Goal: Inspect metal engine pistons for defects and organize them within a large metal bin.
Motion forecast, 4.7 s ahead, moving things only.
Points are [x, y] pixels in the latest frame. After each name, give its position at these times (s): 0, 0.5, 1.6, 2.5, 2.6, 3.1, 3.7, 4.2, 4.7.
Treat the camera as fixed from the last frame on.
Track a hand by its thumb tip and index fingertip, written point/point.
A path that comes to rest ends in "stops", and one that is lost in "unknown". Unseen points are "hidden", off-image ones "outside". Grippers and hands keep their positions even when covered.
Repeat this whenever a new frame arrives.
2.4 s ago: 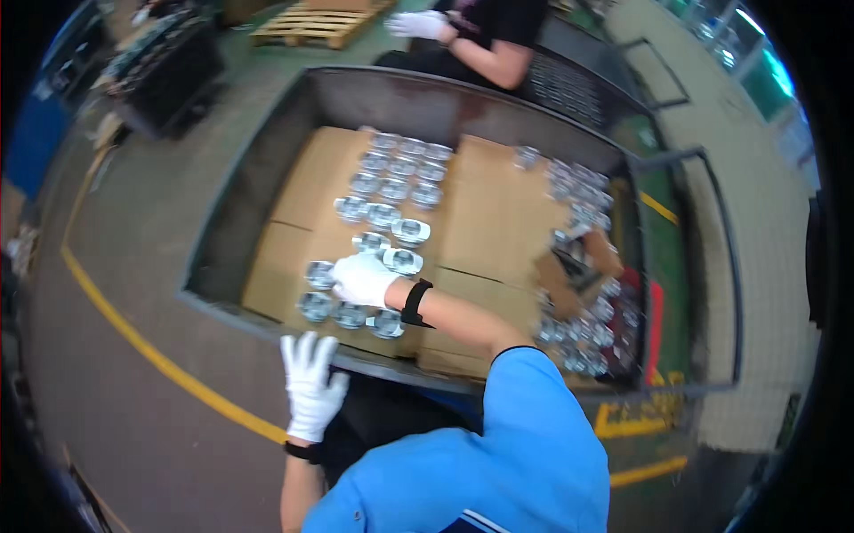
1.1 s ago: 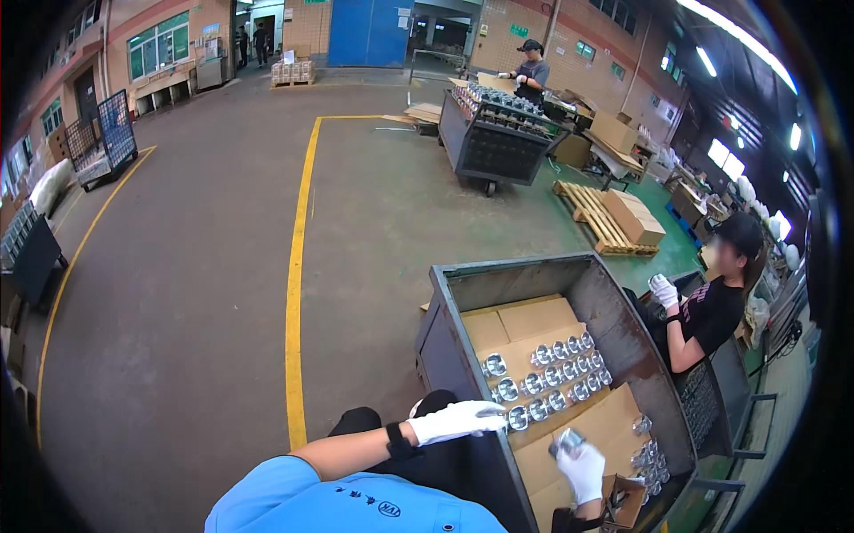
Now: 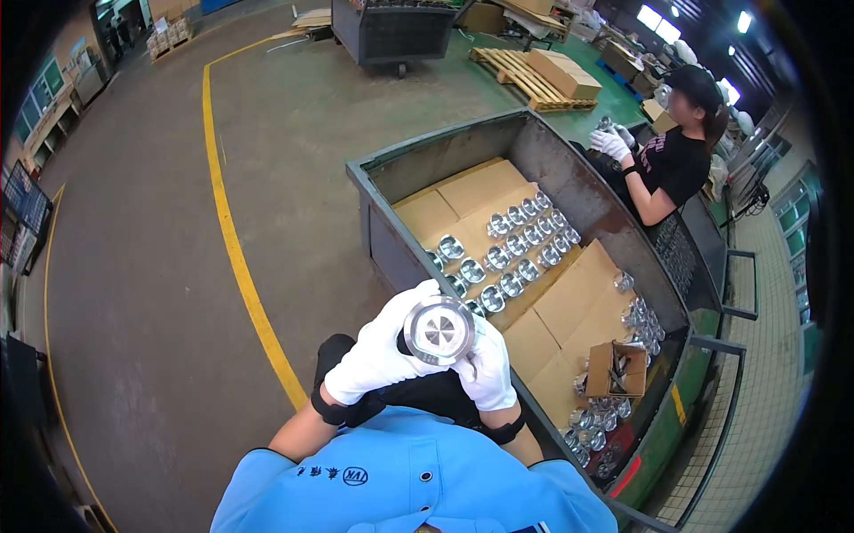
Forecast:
silver metal piston: [439, 330] [443, 331] [386, 318] [390, 317] [394, 320] [401, 321] [391, 326] [398, 331] [402, 331]
left hand: [445, 369]/[425, 285] [450, 369]/[430, 290] [364, 284]/[409, 284] [353, 290]/[381, 273] [355, 294]/[386, 278] [356, 294]/[391, 279] [396, 341]/[386, 302] [401, 348]/[391, 311] [409, 354]/[394, 289]
right hand: [441, 351]/[444, 329] [443, 353]/[447, 330] [423, 337]/[427, 291] [397, 343]/[416, 282] [402, 343]/[418, 284] [414, 341]/[437, 292] [410, 348]/[423, 288] [412, 350]/[416, 282] [425, 350]/[430, 300]

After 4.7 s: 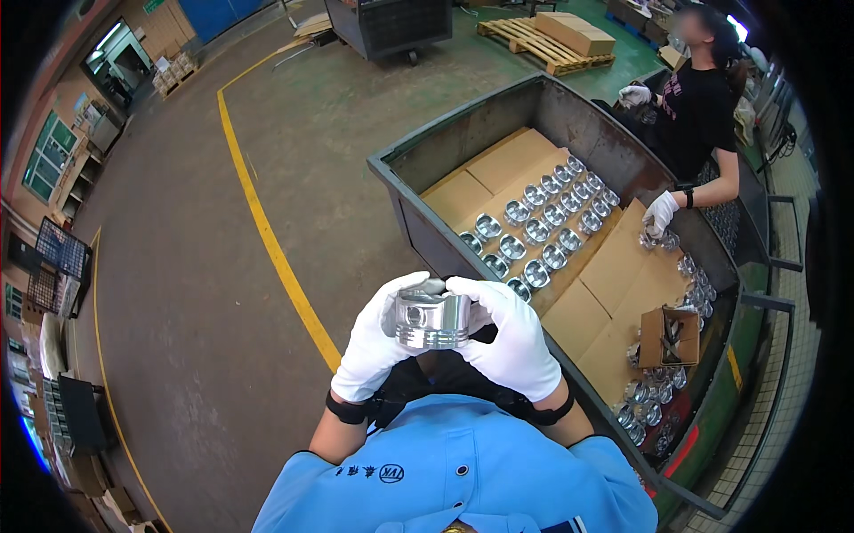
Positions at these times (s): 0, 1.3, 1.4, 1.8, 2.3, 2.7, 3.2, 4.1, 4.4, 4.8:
silver metal piston: [432, 320] [411, 309] [405, 311] [393, 347] [414, 356] [448, 326] [545, 211] [440, 233] [446, 221] [446, 221]
left hand: [441, 342]/[421, 277] [376, 314]/[420, 266] [371, 318]/[418, 267] [361, 364]/[374, 283] [404, 395]/[380, 296] [457, 374]/[438, 274] [492, 299]/[496, 256] [477, 301]/[498, 274] [473, 295]/[491, 273] [468, 287]/[483, 271]
right hand: [457, 336]/[455, 285] [431, 357]/[444, 284] [430, 363]/[451, 280] [422, 389]/[436, 309] [426, 387]/[439, 311] [448, 369]/[467, 272] [549, 212]/[535, 202] [444, 231]/[447, 232] [462, 210]/[465, 204] [635, 362]/[638, 361]

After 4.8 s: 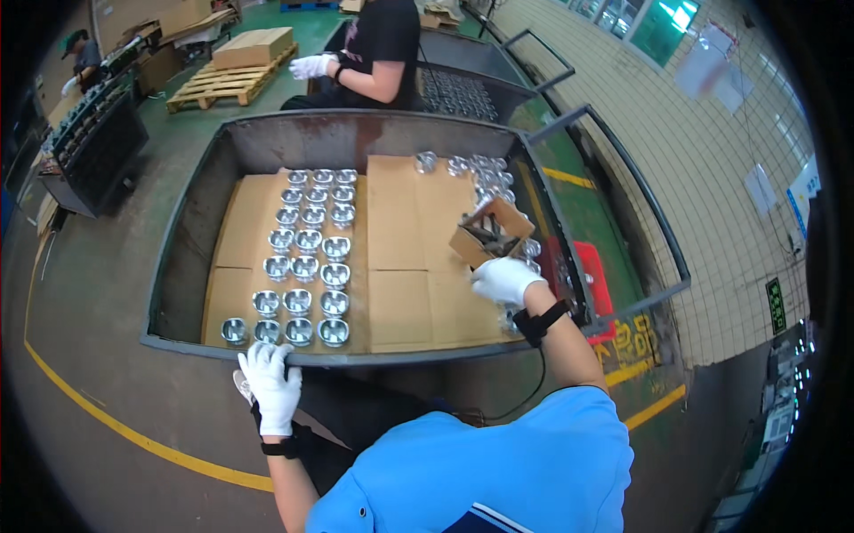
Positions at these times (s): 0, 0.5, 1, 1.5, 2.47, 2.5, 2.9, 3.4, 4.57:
silver metal piston: hidden hidden [474, 317] [304, 371] [245, 460] [245, 460] [243, 462] [242, 460] [277, 422]
left hand: [292, 371]/[289, 352] [294, 369]/[288, 348] [303, 365]/[298, 345] [280, 387]/[280, 345] [197, 462]/[226, 434] [197, 462]/[226, 434] [195, 466]/[223, 432] [196, 465]/[222, 433] [259, 439]/[239, 427]
right hand: [479, 288]/[481, 282] [495, 296]/[499, 289] [470, 315]/[476, 310] [315, 380]/[307, 374] [291, 432]/[282, 429] [291, 433]/[282, 430] [286, 435]/[276, 431] [281, 443]/[270, 437] [304, 417]/[283, 412]

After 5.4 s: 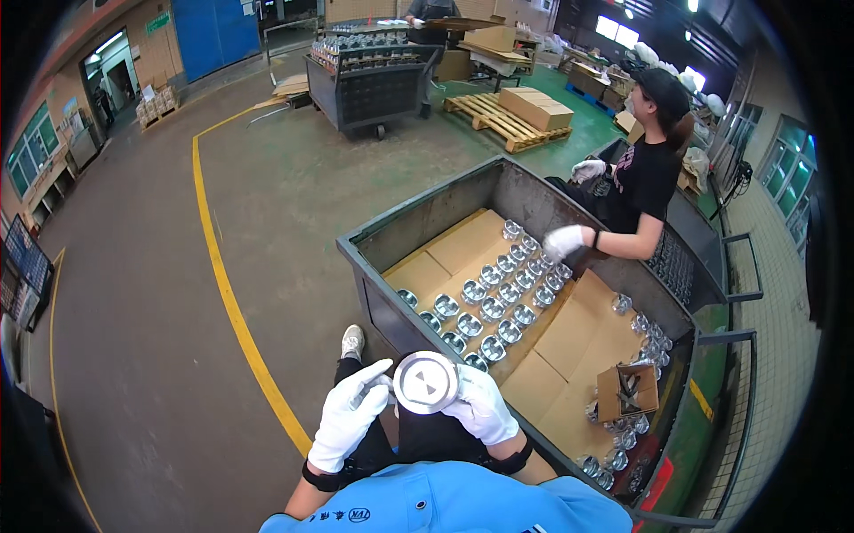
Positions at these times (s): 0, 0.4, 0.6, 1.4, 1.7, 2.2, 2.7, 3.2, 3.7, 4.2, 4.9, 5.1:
silver metal piston: [426, 382] [428, 383] [427, 385] [427, 385] [426, 387] [444, 378] [464, 361] [473, 355] [470, 359] [473, 357] [437, 370] [420, 375]
left hand: [385, 393]/[385, 364] [383, 393]/[378, 357] [387, 398]/[382, 362] [387, 397]/[386, 367] [388, 399]/[388, 368] [380, 391]/[382, 361] [368, 381]/[370, 357] [360, 384]/[362, 358] [378, 403]/[380, 373] [392, 418]/[393, 381] [396, 385]/[406, 361] [372, 356]/[425, 361]
right hand: [438, 407]/[431, 383] [437, 407]/[434, 385] [437, 408]/[434, 386] [434, 407]/[432, 384] [436, 408]/[432, 384] [444, 400]/[443, 375] [463, 381]/[465, 359] [473, 379]/[475, 360] [475, 384]/[476, 366] [477, 384]/[476, 364] [447, 386]/[442, 364] [440, 384]/[426, 369]

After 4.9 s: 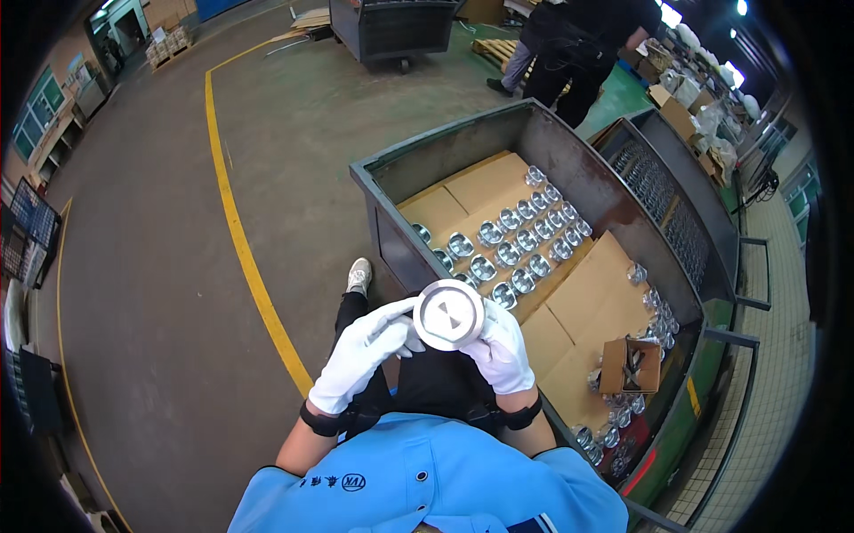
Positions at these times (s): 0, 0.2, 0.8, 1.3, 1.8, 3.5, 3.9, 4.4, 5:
silver metal piston: [448, 314] [429, 318] [377, 324] [376, 324] [364, 336] [371, 336] [368, 328] [414, 313] [364, 293]
left hand: [402, 328]/[416, 302] [378, 292]/[436, 303] [326, 307]/[383, 278] [327, 311]/[376, 279] [303, 323]/[371, 285] [380, 345]/[364, 307] [389, 347]/[341, 288] [426, 338]/[397, 266] [357, 304]/[350, 264]
right hand: [457, 334]/[454, 308] [450, 331]/[436, 312] [397, 348]/[405, 291] [386, 350]/[401, 284] [377, 370]/[388, 304] [438, 337]/[450, 289] [510, 313]/[521, 273] [641, 349]/[656, 324] [637, 359]/[635, 370]

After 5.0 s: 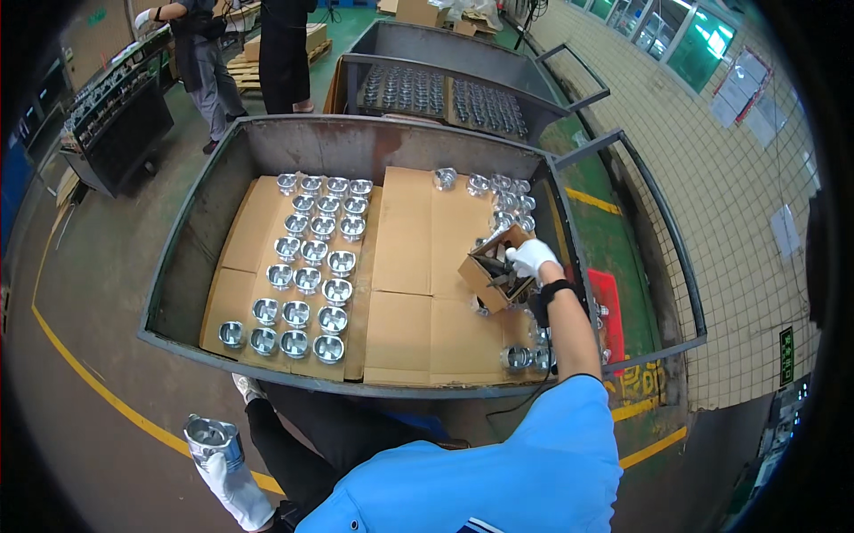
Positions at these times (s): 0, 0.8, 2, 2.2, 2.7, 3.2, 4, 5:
silver metal piston: [213, 441] [184, 433] [180, 477] [183, 482] [183, 483] [175, 478] [175, 473] [171, 483]
dark-handled deburring tool: hidden [274, 414] [219, 467] [213, 488] [227, 420] [229, 450] [234, 463] [239, 490]
left hand: [212, 458]/[190, 426] [161, 444]/[178, 411] [199, 467]/[160, 487] [201, 470]/[163, 493] [203, 473]/[161, 480] [159, 491]/[168, 457] [159, 484]/[175, 454] [159, 501]/[161, 463]
right hand: [510, 252]/[518, 261] [295, 417]/[288, 402] [252, 468]/[213, 462] [242, 486]/[204, 483] [253, 425]/[219, 413] [256, 450]/[221, 445] [262, 461]/[229, 457] [266, 490]/[235, 484]

